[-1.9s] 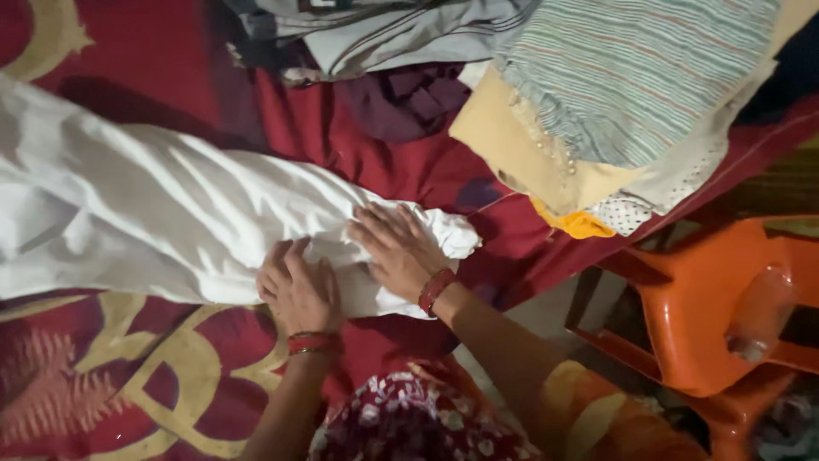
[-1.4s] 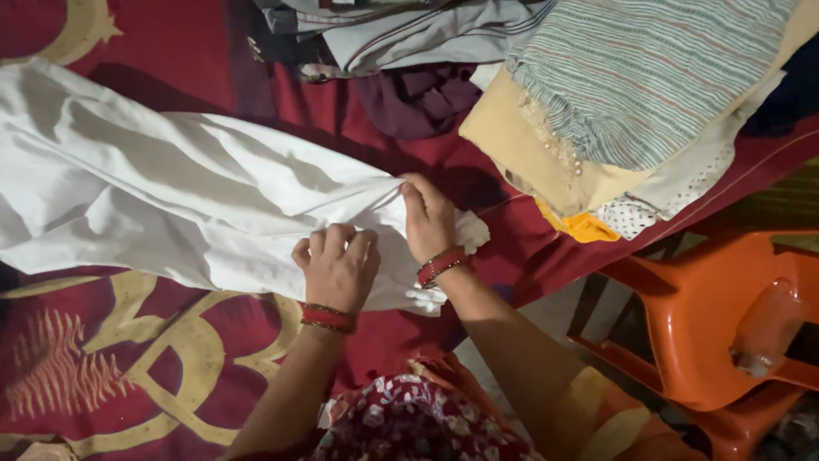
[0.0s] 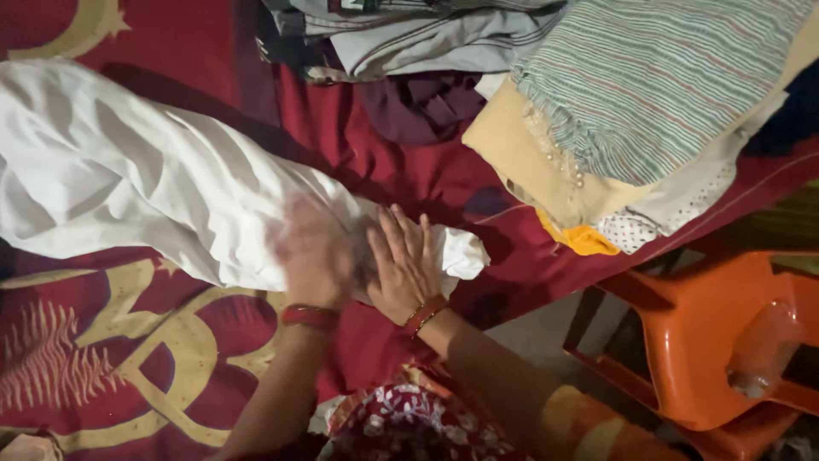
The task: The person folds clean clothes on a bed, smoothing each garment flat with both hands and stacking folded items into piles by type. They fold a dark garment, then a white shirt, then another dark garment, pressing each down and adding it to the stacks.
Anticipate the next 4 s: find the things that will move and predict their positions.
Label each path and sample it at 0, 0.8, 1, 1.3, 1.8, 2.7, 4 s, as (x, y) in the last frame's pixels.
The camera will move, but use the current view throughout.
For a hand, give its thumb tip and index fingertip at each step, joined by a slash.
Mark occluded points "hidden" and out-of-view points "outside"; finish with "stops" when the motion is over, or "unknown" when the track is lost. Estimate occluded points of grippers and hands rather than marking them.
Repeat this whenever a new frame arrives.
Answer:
white trousers with elastic waistband: (192, 192) (201, 207) (197, 209) (192, 202) (129, 186) (114, 201) (135, 215)
left hand: (340, 233)/(320, 199) (386, 254)/(368, 210) (386, 262)/(371, 213) (379, 250)/(379, 230) (165, 218)/(249, 200) (286, 228)/(258, 186) (210, 215)/(233, 194)
right hand: (375, 272)/(373, 229) (416, 224)/(427, 210) (418, 252)/(442, 229) (407, 241)/(416, 245) (299, 204)/(287, 201) (265, 252)/(253, 214) (252, 220)/(313, 160)

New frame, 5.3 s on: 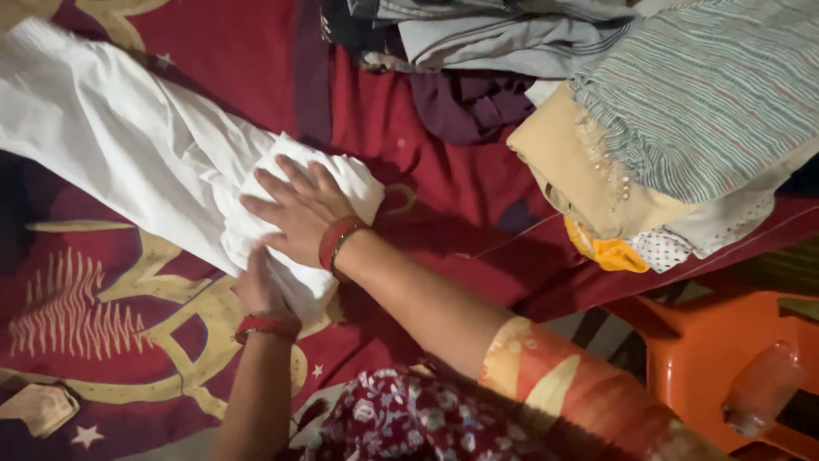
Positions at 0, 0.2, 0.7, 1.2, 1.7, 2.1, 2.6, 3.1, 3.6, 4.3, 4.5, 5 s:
white trousers with elastic waistband: (186, 166) (183, 167) (179, 175) (282, 218) (274, 213) (259, 224) (239, 234) (249, 233) (241, 235) (243, 238) (243, 238) (242, 246)
left hand: (251, 245)/(248, 233) (254, 230)/(211, 207) (288, 213)/(260, 191) (396, 237)/(361, 198) (327, 216)/(300, 177) (269, 213)/(229, 172) (144, 197)/(94, 153) (276, 224)/(270, 174) (120, 193)/(70, 166) (96, 189)/(68, 184) (72, 193)/(53, 206) (86, 217)/(96, 230)
right hand: (270, 242)/(246, 200) (276, 228)/(249, 187) (341, 193)/(388, 150) (429, 189)/(430, 156) (337, 223)/(329, 174) (285, 236)/(271, 187) (274, 256)/(246, 209) (290, 258)/(276, 219) (285, 257)/(258, 213) (280, 259)/(253, 214) stops

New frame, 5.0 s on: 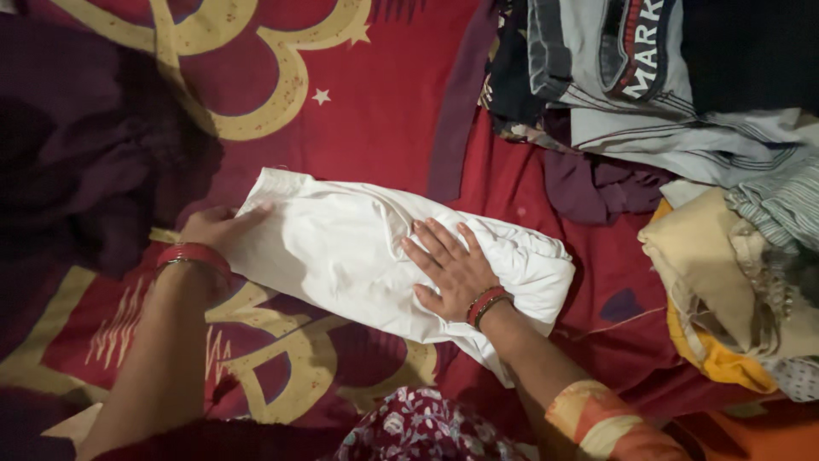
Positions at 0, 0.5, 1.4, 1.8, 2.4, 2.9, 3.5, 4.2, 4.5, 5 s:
white trousers with elastic waistband: (390, 265) (421, 265) (523, 298) (510, 300) (488, 272) (432, 297) (416, 305) (429, 303) (444, 250) (419, 306)
left hand: (266, 207)/(258, 218) (317, 232)/(283, 190) (475, 285)/(435, 239) (470, 268)/(430, 254) (381, 235)/(434, 230) (366, 285)/(336, 275) (405, 317)/(375, 264) (372, 302)/(370, 309) (349, 258)/(400, 266) (335, 288)/(361, 279)
right hand: (418, 286)/(406, 239) (407, 262)/(413, 222) (585, 309)/(580, 296) (562, 306)/(555, 290) (458, 317)/(455, 260) (428, 327)/(409, 305) (406, 288)/(416, 237) (459, 312)/(452, 265) (439, 331)/(450, 292) (389, 301)/(391, 247)

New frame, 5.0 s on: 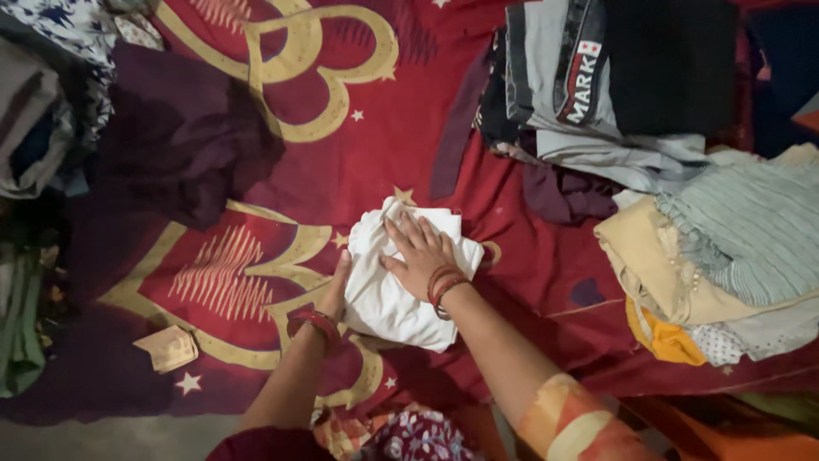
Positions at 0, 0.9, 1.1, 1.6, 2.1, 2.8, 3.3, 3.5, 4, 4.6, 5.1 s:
white trousers with elastic waistband: (409, 273) (414, 257) (433, 246) (555, 120) (654, 62) (653, 59) (618, 76) (618, 66) (634, 96) stops
dark purple garment: (189, 134) (189, 134) (189, 134) (189, 134) (189, 134) (189, 134) (189, 134) (189, 134) (189, 134) (163, 185) (159, 161)
left hand: (342, 252)/(364, 256) (369, 238)/(377, 238) (379, 204)/(385, 204) (500, 51)/(482, 66) outside (701, 30)/outside (661, 42)/outside (656, 44)/outside (430, 73)/(403, 9) (225, 197)/(192, 167) (215, 102)/(188, 104)
right hand: (384, 260)/(388, 219) (452, 254)/(446, 243) (476, 231)/(468, 223) (658, 99)/(636, 92) (788, 25)/(773, 26) (714, 12)/outside (665, 37)/outside (668, 33)/outside (506, 49)/outside (243, 174)/(235, 114) (281, 90)/(271, 81)

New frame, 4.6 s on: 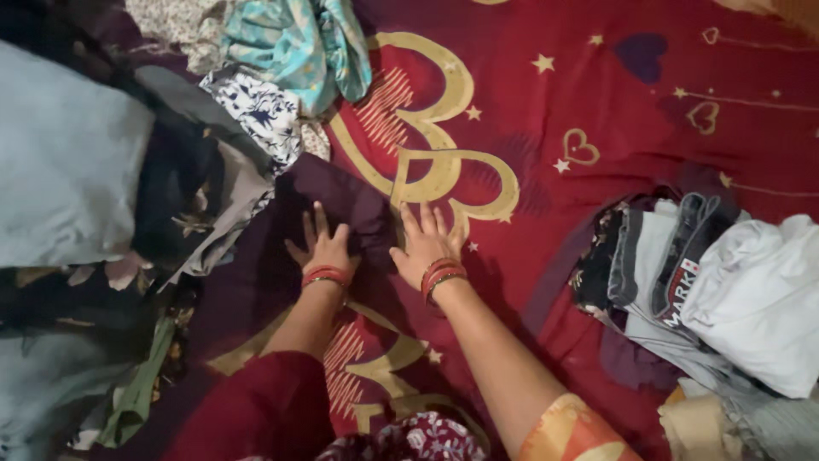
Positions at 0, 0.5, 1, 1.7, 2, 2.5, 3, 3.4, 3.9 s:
dark purple garment: (320, 230) (354, 225) (427, 257) (537, 347) (594, 421) outside outside (813, 272) (636, 331)
left hand: (360, 257)/(346, 224) (427, 208)/(401, 198) (433, 226)/(418, 178) (609, 451)/(756, 458) outside unknown
right hand: (393, 251)/(407, 204) (457, 203)/(448, 192) (456, 221)/(485, 193) outside/(759, 438) outside unknown

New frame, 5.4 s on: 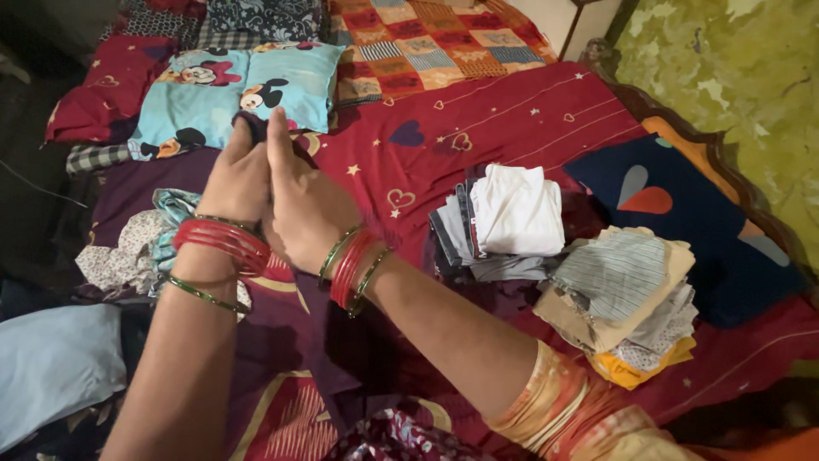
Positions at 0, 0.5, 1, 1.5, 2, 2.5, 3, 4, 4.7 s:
dark purple garment: (352, 339) (312, 308) (302, 276) (302, 249) (296, 240) (311, 264) (293, 265) (287, 279) (276, 274)
left hand: (275, 145)/(245, 119) (298, 203)/(290, 155) (252, 197)/(215, 153) (248, 205)/(231, 163) (211, 175)/(184, 154) (219, 163)/(189, 147) (193, 156)/(218, 180) (16, 162)/(68, 131) outside
right hand: (274, 208)/(284, 114) (292, 215)/(246, 96) (290, 182)/(283, 145) (266, 112)/(261, 78) (214, 54)/outside (224, 127)/(232, 69) (239, 165)/(217, 136) (283, 204)/(286, 171) (287, 212)/(295, 174)

